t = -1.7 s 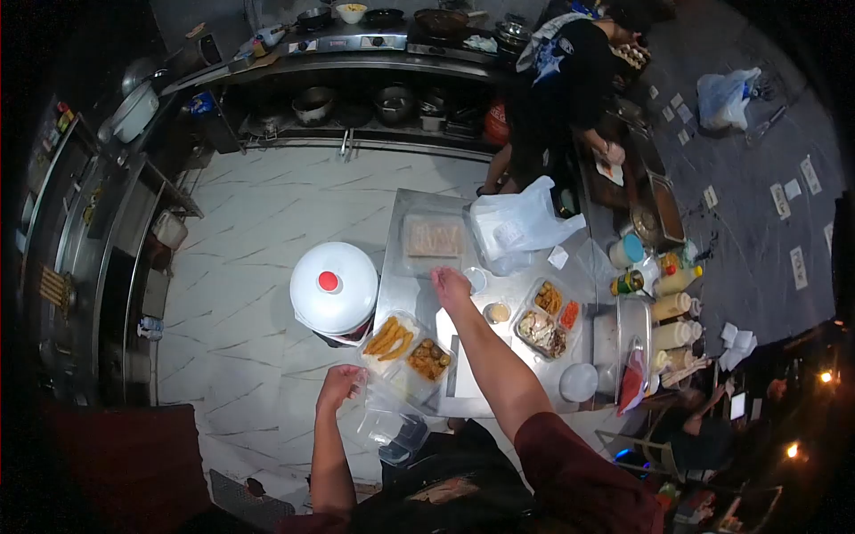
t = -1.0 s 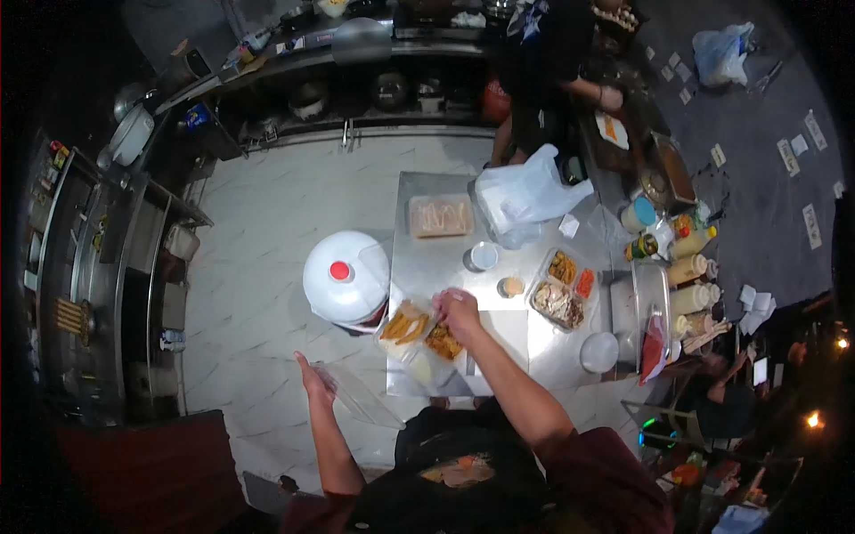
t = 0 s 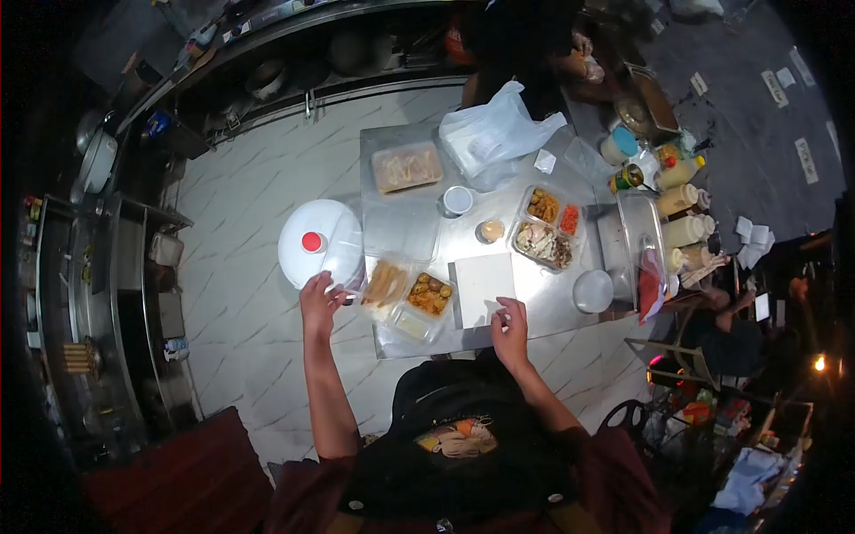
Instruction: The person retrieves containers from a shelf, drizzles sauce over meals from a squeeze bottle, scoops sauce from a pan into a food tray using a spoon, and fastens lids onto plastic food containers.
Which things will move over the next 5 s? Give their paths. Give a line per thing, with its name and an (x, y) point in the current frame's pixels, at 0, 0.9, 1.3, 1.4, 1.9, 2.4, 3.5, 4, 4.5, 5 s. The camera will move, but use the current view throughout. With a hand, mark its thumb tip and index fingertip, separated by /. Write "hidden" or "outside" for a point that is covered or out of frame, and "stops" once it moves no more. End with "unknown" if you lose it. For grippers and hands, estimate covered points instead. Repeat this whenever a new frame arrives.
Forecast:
clear plastic tray lid: (378, 250) (400, 238) stops
compartment tray with fried sticks and rice: (407, 299) (407, 302) (414, 320) stops
red and purple cloth: (651, 283) (651, 283) (651, 283) (651, 283) (651, 283) (658, 275) (668, 273) (504, 217) (334, 237) (340, 241)
left hand: (324, 273)/(328, 274) (364, 290)/(364, 290) (371, 324)/(371, 321) (368, 318)/(370, 318) (368, 263)/(374, 267) (362, 281)/(363, 279) (471, 293)/(470, 290) (438, 293)/(440, 291) (364, 348)/(365, 342) (391, 355)/(394, 351)
right hand: (496, 315)/(499, 299) (516, 318)/(522, 311) (470, 330)/(503, 289) (469, 330)/(503, 290) (487, 341)/(517, 296) (641, 296)/(665, 286) (675, 279)/(680, 268) (509, 237)/(517, 203) (361, 258)/(363, 230) (644, 251)/(645, 242)

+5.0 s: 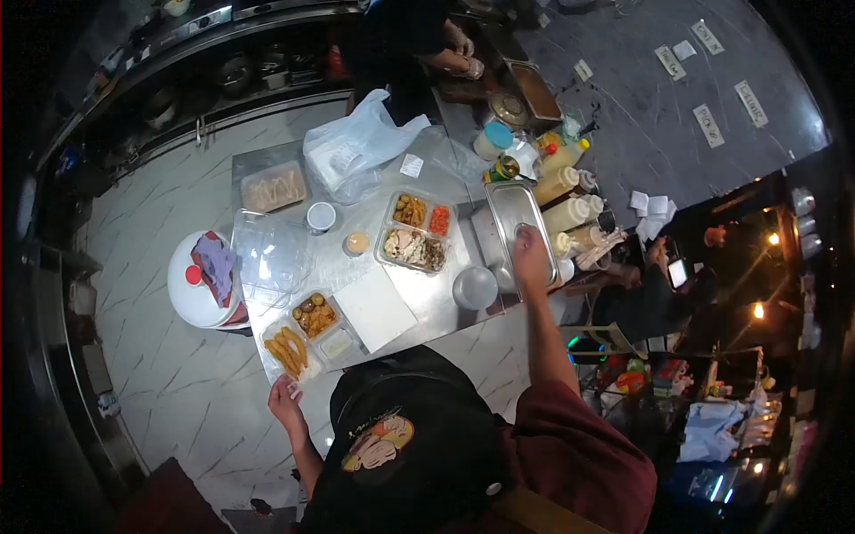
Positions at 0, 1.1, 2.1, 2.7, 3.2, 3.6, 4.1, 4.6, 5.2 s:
rectangular steel pan lid: (520, 234) (418, 263) (288, 327) (234, 236) (259, 216) stops
metal serving tongs: hidden (519, 257) (519, 257) (519, 257) (519, 257) (519, 257) (513, 247) (527, 247) (523, 233)
left hand: (279, 379)/(283, 375) (566, 508)/(671, 436) (242, 407)/(256, 390) (182, 276)/(193, 267) (204, 237)/(219, 231) (211, 245)/(218, 249) (264, 360)/(256, 362) (278, 365)/(280, 372) (266, 360)/(281, 354)
right hand: (517, 241)/(517, 231) (440, 279)/(426, 265) (286, 349)/(280, 328) (425, 333)/(422, 326) (491, 369)/(488, 367) (545, 294)/(548, 293) (519, 264)/(521, 263) (535, 258)/(541, 251) (527, 242)/(536, 247)

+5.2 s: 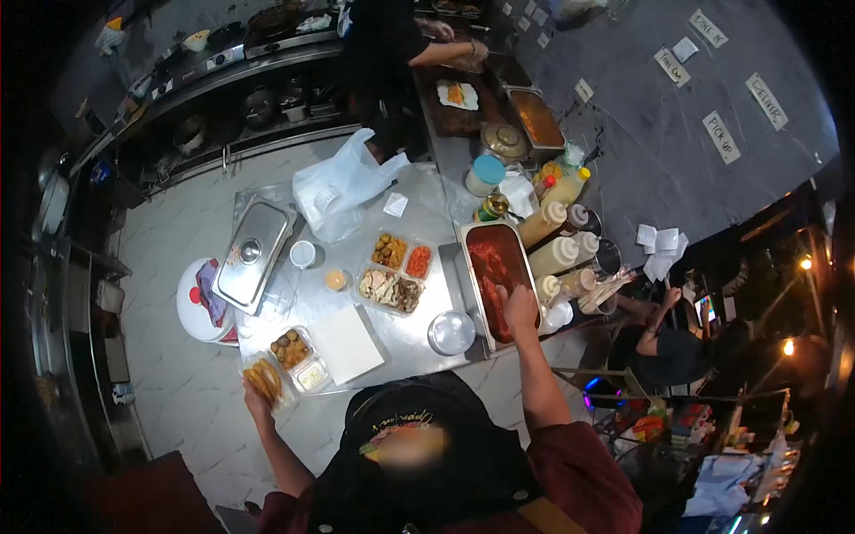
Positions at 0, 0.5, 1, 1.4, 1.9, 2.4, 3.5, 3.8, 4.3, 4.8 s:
compartment tray with fried sticks and rice: (285, 367) (276, 369) (316, 351) (330, 351) (334, 350) (342, 343) stops
metal serving tongs: (497, 278) (500, 277) (509, 277) (518, 276) (521, 272) (522, 300) (536, 316) (537, 316) (536, 317) (536, 310)
left hand: (242, 376)/(260, 374) (231, 383)/(247, 371) (265, 366)/(284, 355) (281, 367)/(297, 357) (290, 369)/(304, 364) (300, 366)/(312, 366) (305, 362)/(322, 366) (296, 366)/(316, 365) (287, 386)/(305, 384) (311, 411)/(326, 421)
right hand: (500, 287)/(513, 293) (508, 289)/(516, 289) (524, 294)/(528, 295) (533, 293)/(536, 294) (536, 295)/(539, 295) (539, 317)/(544, 318) (553, 331)/(554, 331) (557, 338)/(557, 340) stops

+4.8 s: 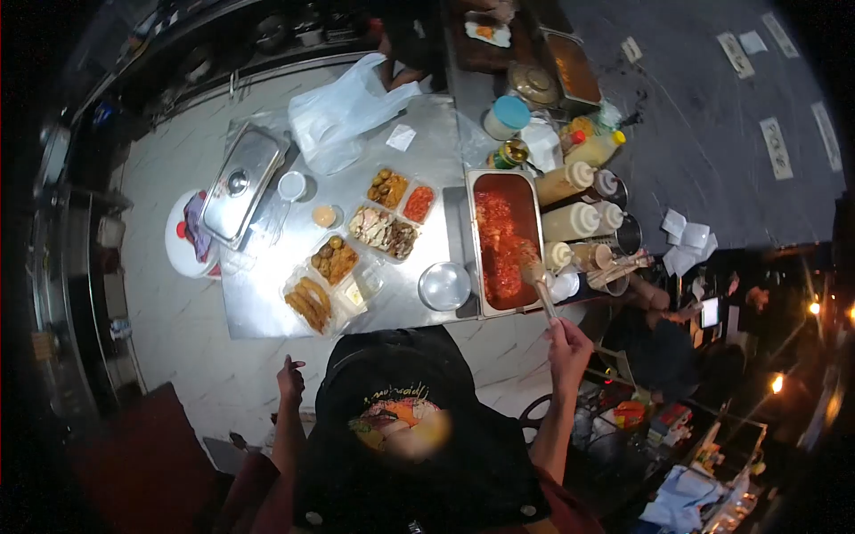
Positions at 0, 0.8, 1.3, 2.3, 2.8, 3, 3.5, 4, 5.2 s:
metal serving tongs: (540, 284) (430, 305) (373, 300) (491, 269) (517, 224) (519, 220) (549, 246) (545, 267) (358, 287)
left hand: (289, 355)/(303, 366) (303, 360)/(312, 366) (304, 404)/(314, 406) (307, 381)/(313, 380) (298, 360)/(306, 365) (314, 368)/(320, 372) (318, 366)/(320, 367) (315, 359)/(320, 363) (287, 350)/(292, 346)
right hand: (557, 321)/(553, 321) (472, 341)/(471, 337) (398, 306)/(406, 305) (523, 293)/(529, 287) (522, 232)/(528, 234) (530, 235)/(535, 236) (563, 270)/(565, 267) (569, 301)/(564, 300) (382, 282)/(392, 273)

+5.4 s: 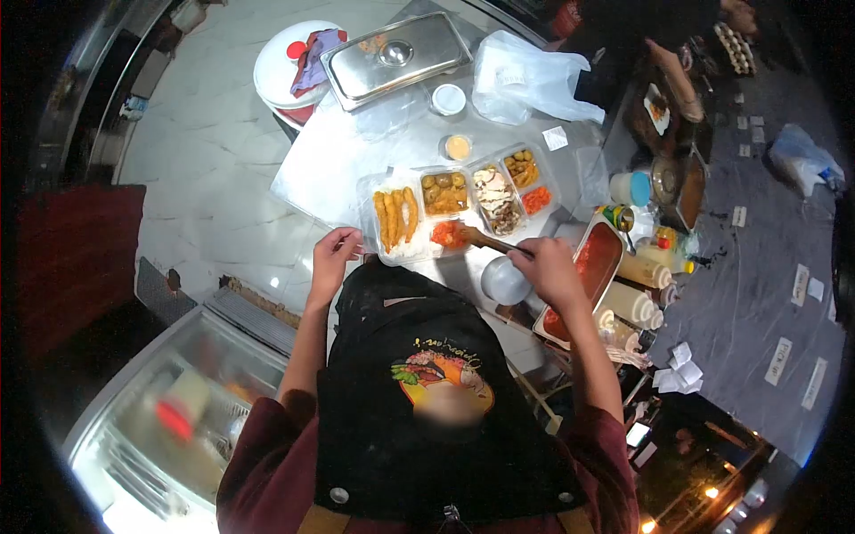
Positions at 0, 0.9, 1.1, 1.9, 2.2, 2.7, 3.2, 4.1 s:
metal serving tongs: (486, 240) (498, 257) (505, 259) (588, 334) (593, 342) (592, 341) (586, 335) (602, 339)
left hand: (354, 235)/(358, 234) (358, 224)/(364, 230) (339, 231)/(346, 239) (340, 259)/(343, 263) (341, 276)/(340, 273) (350, 266)/(349, 267) (335, 279)/(334, 281) (347, 270)/(348, 274)
right hand: (512, 256)/(517, 254) (501, 277)/(507, 283) (508, 279)/(512, 286) (585, 348)/(585, 352) (590, 361)/(590, 361) (588, 360)/(587, 361) (581, 351)/(580, 356) (609, 380)/(605, 378)

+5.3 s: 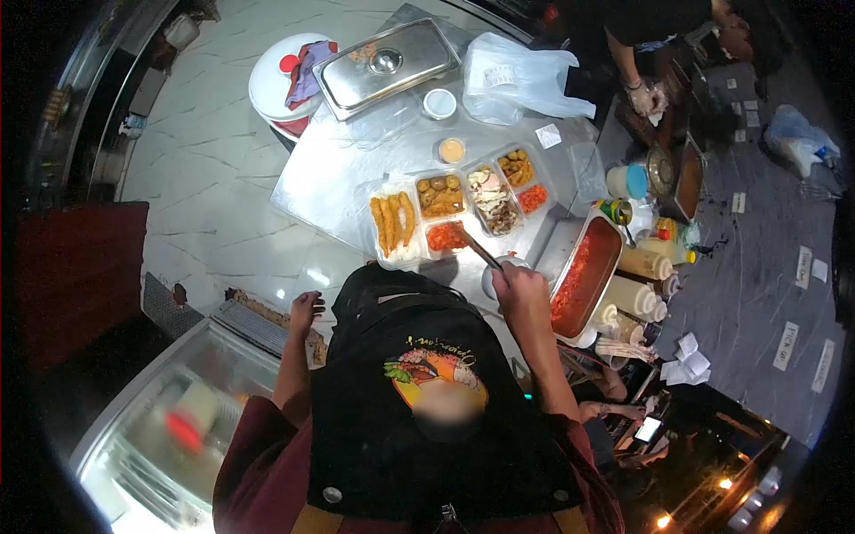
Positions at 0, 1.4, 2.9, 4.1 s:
rectangular steel pan lid: (386, 64) (386, 64) (382, 60) (631, 303)
metal serving tongs: (480, 250) (575, 281) stops
left hand: (315, 292)/(321, 294) (363, 223)/(367, 222) (276, 216)/(281, 219) (289, 245)/(305, 250)
right hand: (498, 275)/(505, 277) (527, 269)/(533, 258) (387, 88)/(387, 93) (622, 312)/(627, 301)

